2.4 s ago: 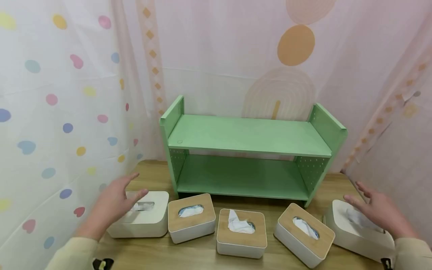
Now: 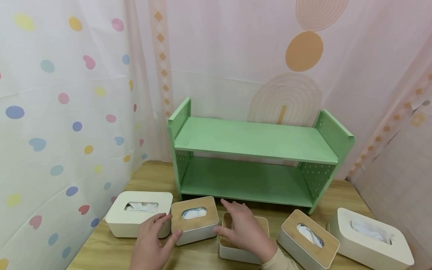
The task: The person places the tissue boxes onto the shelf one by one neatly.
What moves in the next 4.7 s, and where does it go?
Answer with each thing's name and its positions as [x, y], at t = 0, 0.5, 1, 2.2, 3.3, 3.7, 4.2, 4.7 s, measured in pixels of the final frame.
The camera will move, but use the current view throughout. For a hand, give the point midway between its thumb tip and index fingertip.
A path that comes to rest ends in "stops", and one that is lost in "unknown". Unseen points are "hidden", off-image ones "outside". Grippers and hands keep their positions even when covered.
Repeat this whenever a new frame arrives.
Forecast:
white tissue box with wooden lid: [195, 220] [195, 219] [195, 218] [201, 200] [201, 187] [202, 185] [202, 184] [203, 179]
left hand: [168, 221] [169, 220] [171, 217] [179, 197] [173, 184] [175, 184] [177, 187] [178, 186]
right hand: [207, 213] [200, 218] [198, 214] [209, 200] [208, 190] [210, 192] [208, 196] [206, 194]

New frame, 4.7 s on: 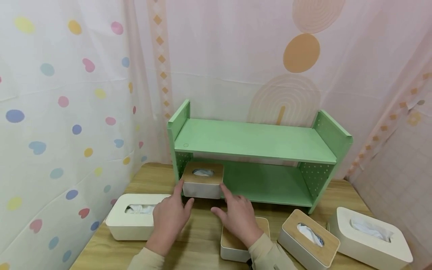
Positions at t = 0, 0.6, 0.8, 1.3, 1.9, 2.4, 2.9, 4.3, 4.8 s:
white tissue box with wooden lid: [243, 241] [243, 241] [243, 241] [243, 241] [243, 241] [246, 237] [246, 218] [243, 188] [243, 182]
left hand: [179, 188] [175, 187] [175, 187] [182, 192] [217, 230] [219, 233] [219, 217] [217, 193] [218, 191]
right hand: [207, 195] [204, 195] [204, 194] [221, 197] [249, 216] [245, 235] [248, 218] [251, 194] [248, 194]

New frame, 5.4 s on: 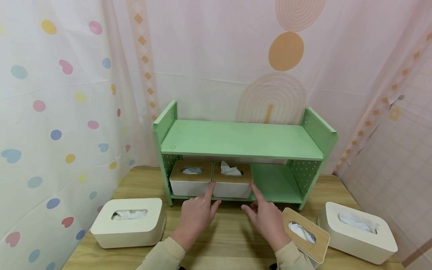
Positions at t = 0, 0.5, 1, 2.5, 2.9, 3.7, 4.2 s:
white tissue box with wooden lid: [304, 236] [304, 236] [293, 236] [272, 226] [276, 225] [278, 201] [275, 194]
left hand: [208, 190] [209, 192] [238, 224] [246, 228] [251, 231] [252, 208] [250, 204]
right hand: [236, 193] [237, 193] [281, 213] [278, 226] [281, 226] [282, 203] [280, 197]

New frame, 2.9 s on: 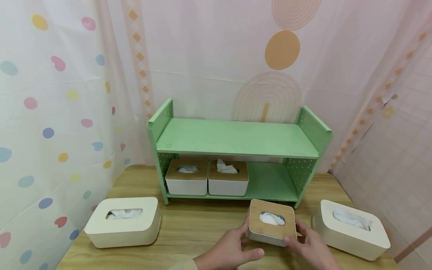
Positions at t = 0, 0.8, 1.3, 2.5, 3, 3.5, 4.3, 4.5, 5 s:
white tissue box with wooden lid: [272, 223] [274, 199] [271, 192] [270, 182] stops
left hand: [247, 229] [248, 207] [246, 203] [248, 202] [248, 196] [248, 196] [155, 203] [111, 201] [109, 205]
right hand: [277, 224] [277, 201] [276, 195] [276, 192] [274, 192] [273, 193] [237, 225] [229, 229] [214, 234]

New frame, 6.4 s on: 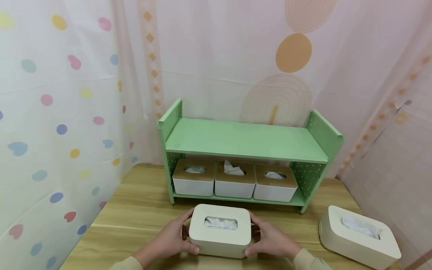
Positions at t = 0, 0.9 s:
large cream tissue box: [221, 229] [220, 188]
left hand: [189, 226] [184, 187]
right hand: [234, 227] [241, 189]

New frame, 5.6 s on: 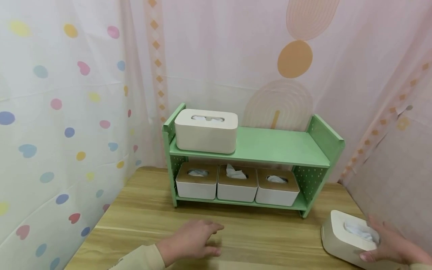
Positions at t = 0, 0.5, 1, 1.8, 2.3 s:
large cream tissue box: [356, 239] [341, 239] [288, 235] [245, 229] [245, 228]
left hand: [213, 239] [218, 244] [224, 246] [212, 226] [211, 222]
right hand: [351, 231] [334, 232] [291, 231] [259, 227] [257, 223]

